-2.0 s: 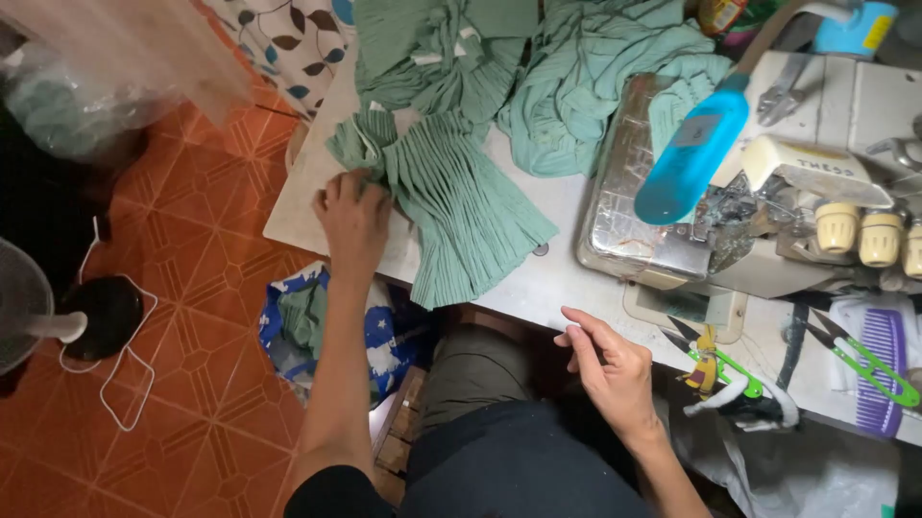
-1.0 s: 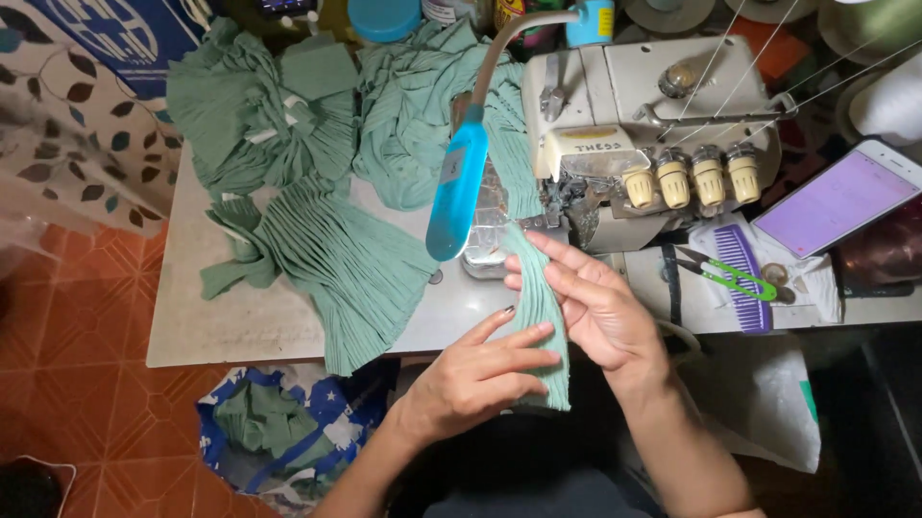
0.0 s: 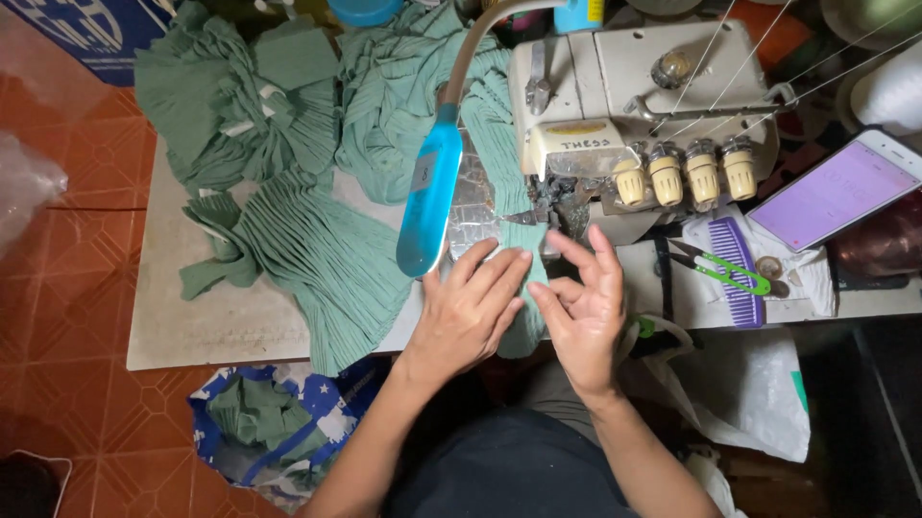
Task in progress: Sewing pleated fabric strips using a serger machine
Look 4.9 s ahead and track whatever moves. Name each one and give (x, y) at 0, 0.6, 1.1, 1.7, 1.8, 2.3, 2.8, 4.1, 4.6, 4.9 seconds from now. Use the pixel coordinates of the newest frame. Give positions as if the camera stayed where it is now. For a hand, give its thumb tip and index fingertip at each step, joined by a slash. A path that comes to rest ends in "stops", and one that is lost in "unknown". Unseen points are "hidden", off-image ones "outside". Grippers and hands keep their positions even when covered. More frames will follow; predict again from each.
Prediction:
green pleated fabric strip: (524, 281) (533, 270) (530, 265) (520, 229) (511, 196) (501, 190) (461, 128) stops
green pleated fabric strip: hidden hidden hidden hidden hidden hidden hidden (190, 237) (258, 207) (266, 226)
left hand: (524, 299)/(529, 259) (527, 283)/(535, 239) (534, 249)/(523, 195) (516, 172)/(494, 123) (511, 159)/(485, 121) (471, 94)/(446, 108) (380, 90)/(378, 117) (177, 186)/(156, 208) (276, 160)/(253, 181) (273, 149)/(234, 192)
right hand: (538, 287)/(601, 230) (528, 322)/(568, 274) (534, 323)/(546, 287) (540, 292)/(549, 260) (545, 282)/(542, 258) (531, 270)/(530, 240) (531, 307)/(526, 276) (485, 334)/(473, 317) stops

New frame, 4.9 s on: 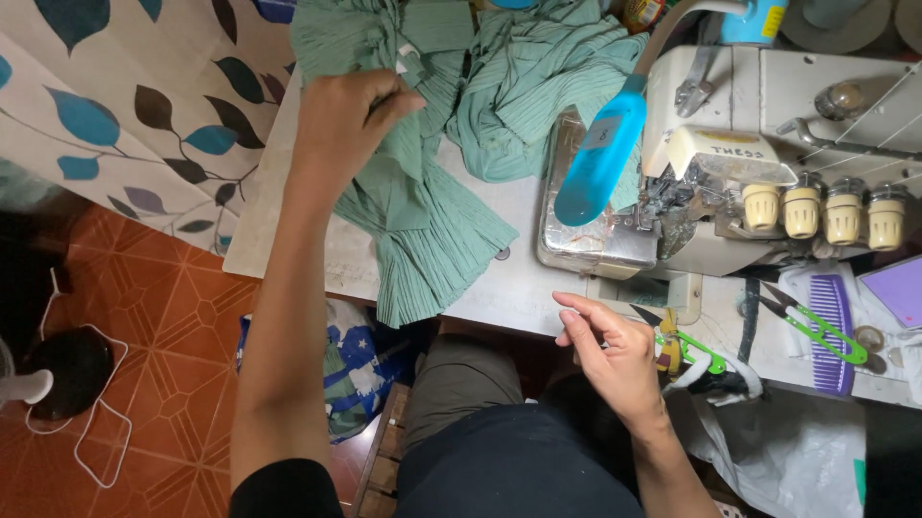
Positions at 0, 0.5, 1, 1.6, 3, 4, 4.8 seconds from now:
green pleated fabric strip: (396, 165) (584, 340) (620, 292) (626, 291) (625, 174) (610, 137) (610, 137)
green pleated fabric strip: hidden (427, 241) (427, 241) (427, 241) (427, 241) (435, 260) (556, 306)
left hand: (422, 97)/(381, 127) (627, 300)/(633, 294) (648, 276)/(632, 245) (633, 267)/(639, 229) (606, 90)/(583, 84) (482, 314)/(478, 331) (575, 405)/(562, 406)
right hand: (568, 314)/(558, 297) (576, 333)/(579, 308) (591, 344)/(590, 320) (603, 352)/(649, 305) (626, 269)/(639, 233) (544, 315)/(536, 306) (579, 271)/(561, 223)

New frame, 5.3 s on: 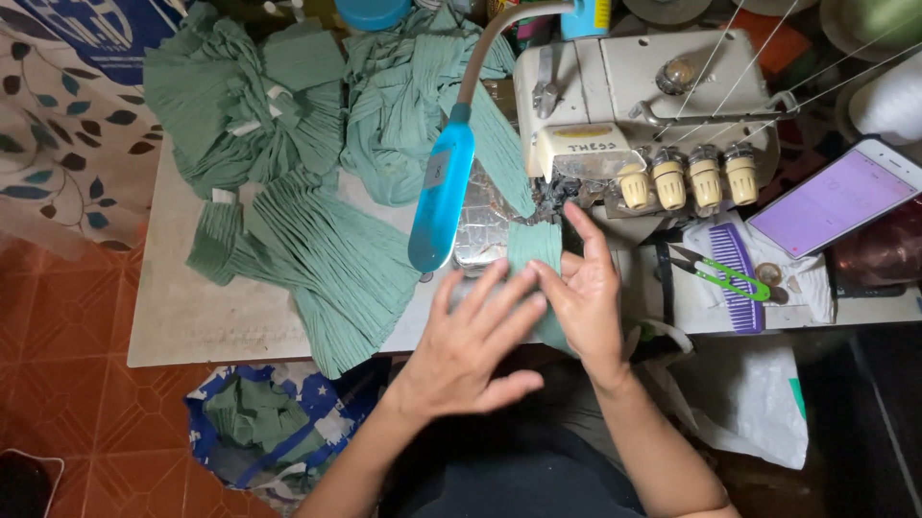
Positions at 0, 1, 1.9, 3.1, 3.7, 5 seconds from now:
green pleated fabric strip: (537, 281) (536, 272) (528, 230) (500, 139) stops
green pleated fabric strip: (215, 242) (215, 242) (215, 242) (215, 242) (215, 242) (384, 277)
left hand: (542, 381)/(543, 300) (531, 296)/(534, 240) (527, 199)/(507, 130) (406, 99)/(411, 74) (181, 226)/(182, 251) (377, 260)/(380, 244)
right hand: (535, 263)/(565, 206) (544, 304)/(575, 253) (545, 304)/(555, 268) (544, 305)/(546, 280) (505, 316)/(501, 297) (431, 303)/(438, 247)

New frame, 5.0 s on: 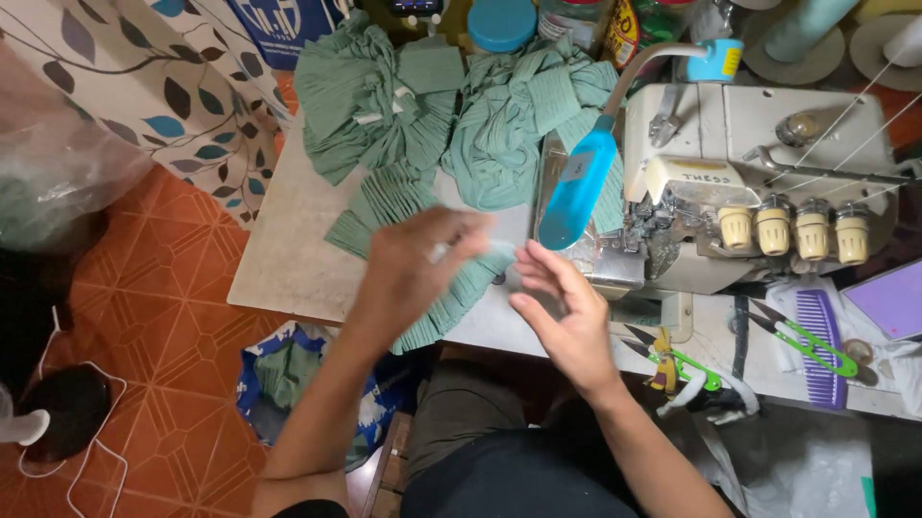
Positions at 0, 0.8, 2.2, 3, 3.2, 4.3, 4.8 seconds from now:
green pleated fabric strip: (483, 259) (525, 272) (612, 308) (623, 291) (622, 291) (607, 225) (590, 152)
left hand: (483, 241)/(489, 227) (532, 247)/(524, 227) (604, 335)/(614, 283) (615, 277)/(636, 237) (616, 277)/(636, 237) (618, 194)/(596, 121) (595, 138)/(575, 110)
right hand: (513, 294)/(530, 245) (540, 265)/(547, 240) (613, 272)/(662, 232) (608, 329)/(638, 291) (613, 332)/(634, 296) (618, 291)/(621, 263) (606, 286)/(619, 251)

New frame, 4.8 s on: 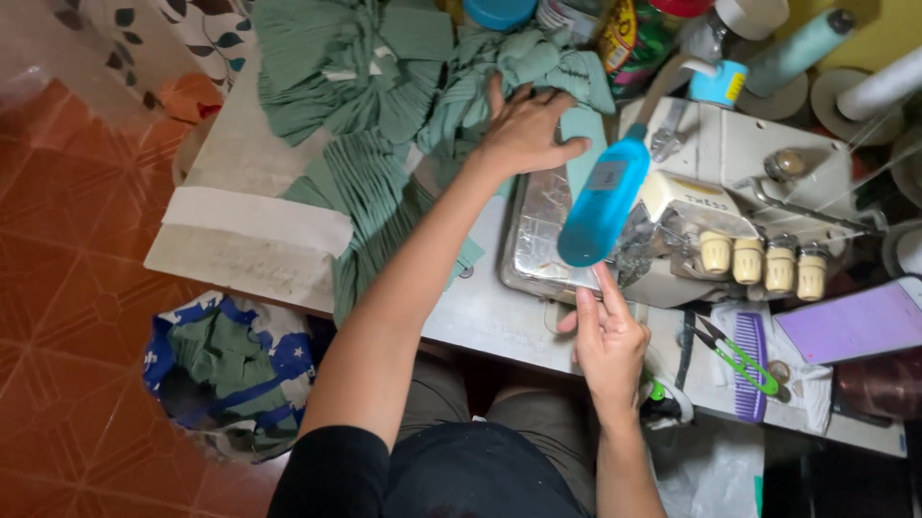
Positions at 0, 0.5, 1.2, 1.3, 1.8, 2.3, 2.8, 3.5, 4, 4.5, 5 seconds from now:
green pleated fabric strip: hidden hidden (334, 299) (328, 272) (416, 231) (568, 346) (574, 328) (576, 313) (567, 341) (576, 318) (593, 306)
heap of chained green fabric strips: (501, 94) (505, 112) stops
left hand: (587, 141)/(569, 107) (467, 139)/(482, 114) (347, 297)/(334, 302) (344, 285)/(324, 289) (435, 244)/(404, 257) (538, 399)/(532, 364) (561, 334)/(572, 327) (594, 338)/(584, 312) (574, 333)/(583, 291) (608, 265)/(599, 265) (614, 245)/(610, 236)
right hand: (584, 295)/(599, 260) (582, 333)/(591, 297) (545, 345)/(536, 325) (545, 344)/(535, 326) (513, 346)/(481, 311) (606, 297)/(583, 271) (557, 361)/(546, 345) (560, 338)/(580, 333) (562, 349)/(568, 328) (574, 323)/(573, 316) (590, 343)/(610, 311)

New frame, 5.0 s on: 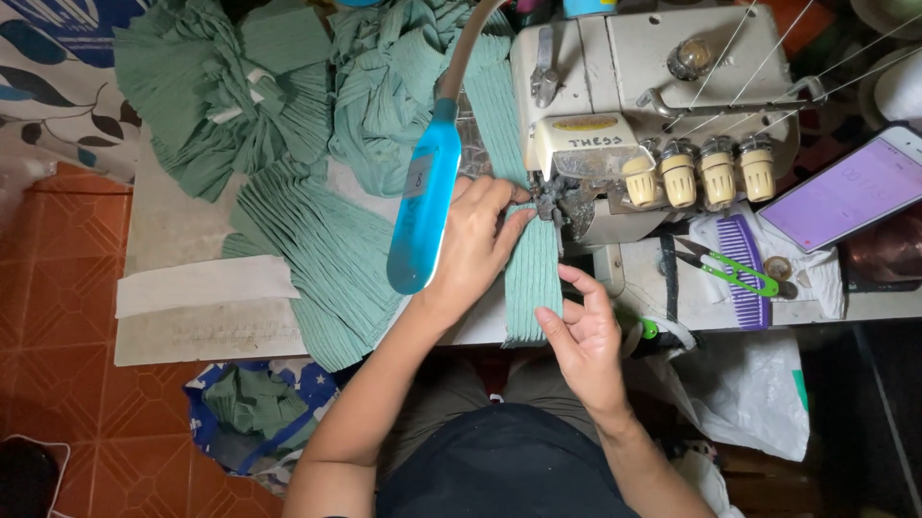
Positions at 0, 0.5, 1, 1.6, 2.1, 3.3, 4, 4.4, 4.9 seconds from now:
green pleated fabric strip: (532, 281) (525, 280) (521, 231) (492, 136) (491, 118) (469, 151) stops
white cloth band: (206, 283) (206, 283) (206, 283) (206, 283) (206, 283) (180, 290) (339, 381) (352, 370) hidden
heap of chained green fabric strips: (393, 98) (393, 98) (399, 89) (406, 72) (395, 71) (363, 120) stops
left hand: (533, 209)/(526, 201) (529, 251)/(516, 197) (521, 192)/(498, 134) (487, 107)/(464, 64) (444, 66)/(444, 57) (189, 301)/(178, 279) (322, 392)/(324, 391) (318, 399)/(324, 390) (248, 327)/(244, 316)
right hand: (547, 314)/(561, 274) (536, 326)/(547, 285) (534, 300)/(545, 261) (525, 265)/(526, 225) (518, 298)/(524, 253) (477, 357)/(466, 335) (459, 382)/(446, 362) (462, 391)/(447, 367) (428, 383)/(419, 365)

